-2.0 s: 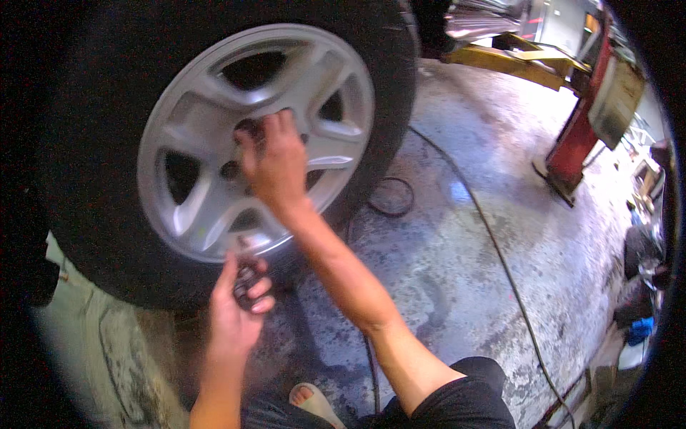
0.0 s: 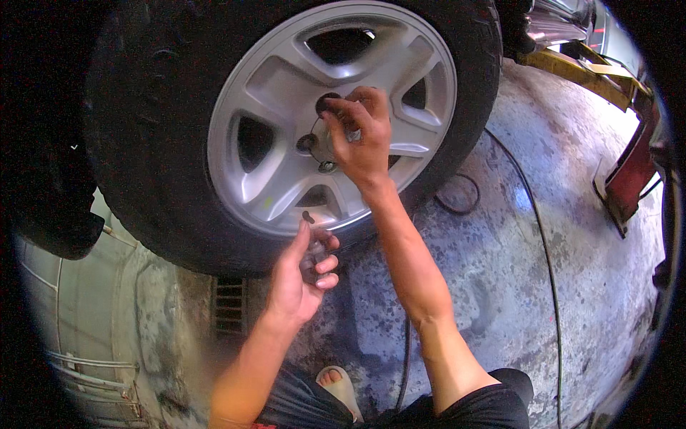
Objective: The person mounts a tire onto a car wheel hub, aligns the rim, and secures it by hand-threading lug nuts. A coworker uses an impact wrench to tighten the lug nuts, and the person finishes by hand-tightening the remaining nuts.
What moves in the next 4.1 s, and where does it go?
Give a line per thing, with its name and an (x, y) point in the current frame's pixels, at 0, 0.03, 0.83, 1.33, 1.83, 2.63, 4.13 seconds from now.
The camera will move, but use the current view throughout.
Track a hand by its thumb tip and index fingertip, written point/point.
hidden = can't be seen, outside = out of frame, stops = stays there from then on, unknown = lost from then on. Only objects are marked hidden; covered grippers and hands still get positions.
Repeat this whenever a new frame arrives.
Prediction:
left hand: (297, 222)/(323, 231) (297, 222)/(323, 231) (302, 222)/(325, 230) (304, 222)/(327, 231) (303, 222)/(326, 231) (302, 222)/(324, 231) (315, 232)/(329, 230)

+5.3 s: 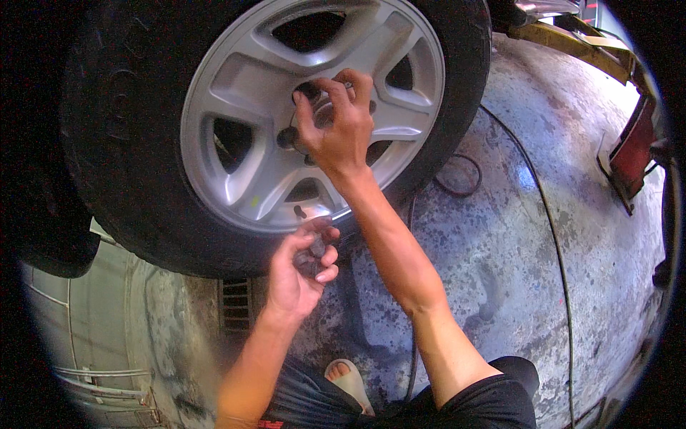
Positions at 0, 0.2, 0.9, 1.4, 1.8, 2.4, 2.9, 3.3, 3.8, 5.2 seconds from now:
handful of dark lug nuts: (311, 255) (311, 255) (313, 255) (314, 254) (314, 255) (315, 256) (313, 248) (308, 259) (318, 233) (311, 239)
left hand: (306, 236)/(325, 218) (305, 236)/(324, 217) (307, 236)/(328, 219) (306, 225)/(331, 219) (306, 223)/(329, 218) (308, 224)/(332, 220) (301, 224)/(322, 220) (291, 219)/(317, 216) (298, 212)/(311, 199) (299, 207)/(312, 208)
right hand: (307, 98)/(316, 89) (305, 104)/(312, 91) (308, 99)/(318, 89) (300, 102)/(315, 94) (299, 101)/(313, 94) (305, 101)/(316, 91) (299, 103)/(310, 94) (304, 105)/(318, 92) (320, 234)/(322, 206) (368, 116)/(369, 108)

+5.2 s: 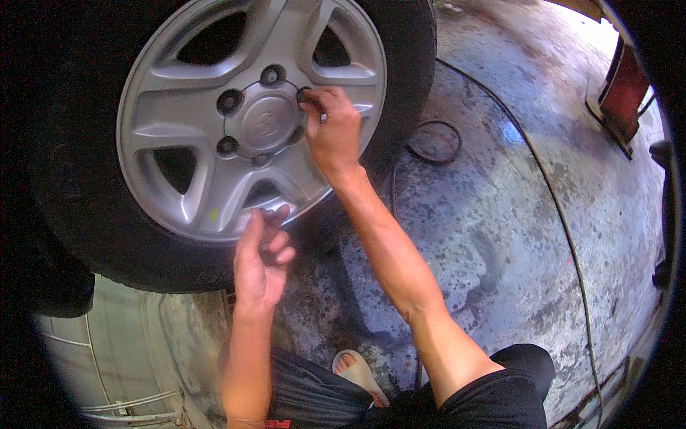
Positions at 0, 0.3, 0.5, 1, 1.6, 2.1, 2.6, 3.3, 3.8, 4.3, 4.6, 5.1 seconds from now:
right hand: (308, 104)/(308, 95) (306, 99)/(314, 96) (305, 97)/(316, 99) (306, 88)/(315, 93) (304, 94)/(313, 106) (303, 95)/(315, 89) (308, 100)/(319, 96) (309, 88)/(314, 98) (306, 95)/(316, 105) (301, 98)/(322, 91) (302, 99)/(321, 100) (311, 92)/(318, 103)

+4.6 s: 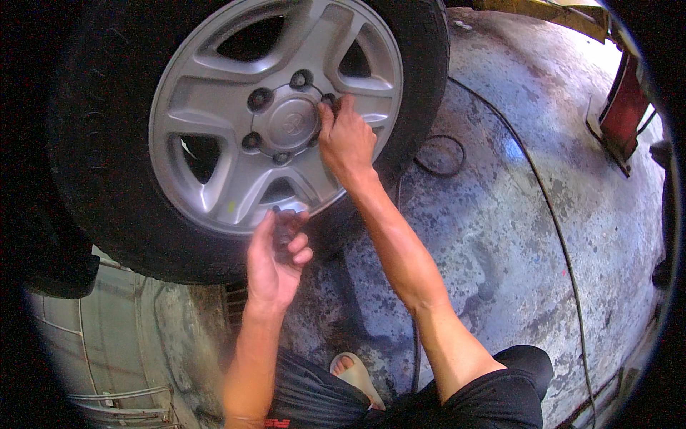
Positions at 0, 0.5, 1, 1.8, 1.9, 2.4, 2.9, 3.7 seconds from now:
right hand: (324, 104)/(341, 107) (332, 99)/(337, 110) (325, 97)/(335, 109) (335, 111)/(334, 99) (332, 110)/(333, 102) (332, 110)/(334, 96) (331, 113)/(335, 104) (330, 111)/(327, 99)

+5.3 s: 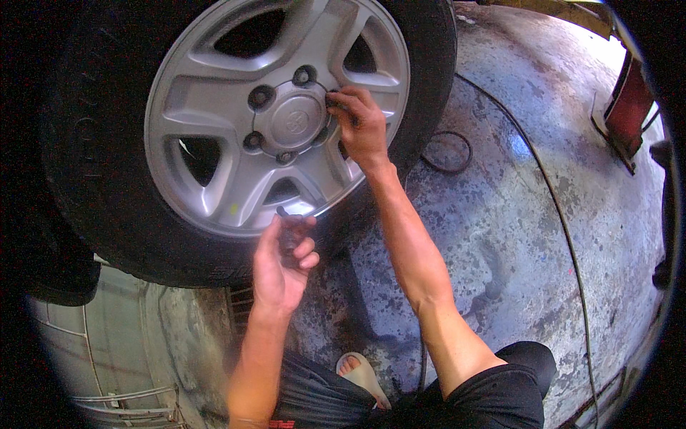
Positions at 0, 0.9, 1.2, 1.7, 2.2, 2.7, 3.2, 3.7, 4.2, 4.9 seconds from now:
dark metal lug nut: hidden hidden hidden hidden hidden hidden hidden (309, 213) (323, 135) (320, 136)
handful of dark lug nuts: (289, 243) (290, 245) (291, 243) (304, 248) (311, 244) (311, 245) (311, 243) (297, 231) hidden hidden
left hand: (272, 216)/(295, 217) (272, 219)/(296, 219) (274, 216)/(297, 216) (289, 215)/(315, 217) (299, 220)/(315, 208) (294, 216)/(313, 204) (300, 221)/(313, 210) (309, 216)/(281, 189) (316, 218)/(315, 205) (315, 219)/(316, 206)
right hand: (336, 108)/(332, 95) (331, 114)/(335, 103) (337, 111)/(335, 101) (341, 108)/(343, 98) (341, 106)/(342, 97) (337, 106)/(342, 95) (338, 105)/(345, 102) (320, 212)/(302, 200) (331, 145)/(336, 134) (321, 144)/(326, 134)

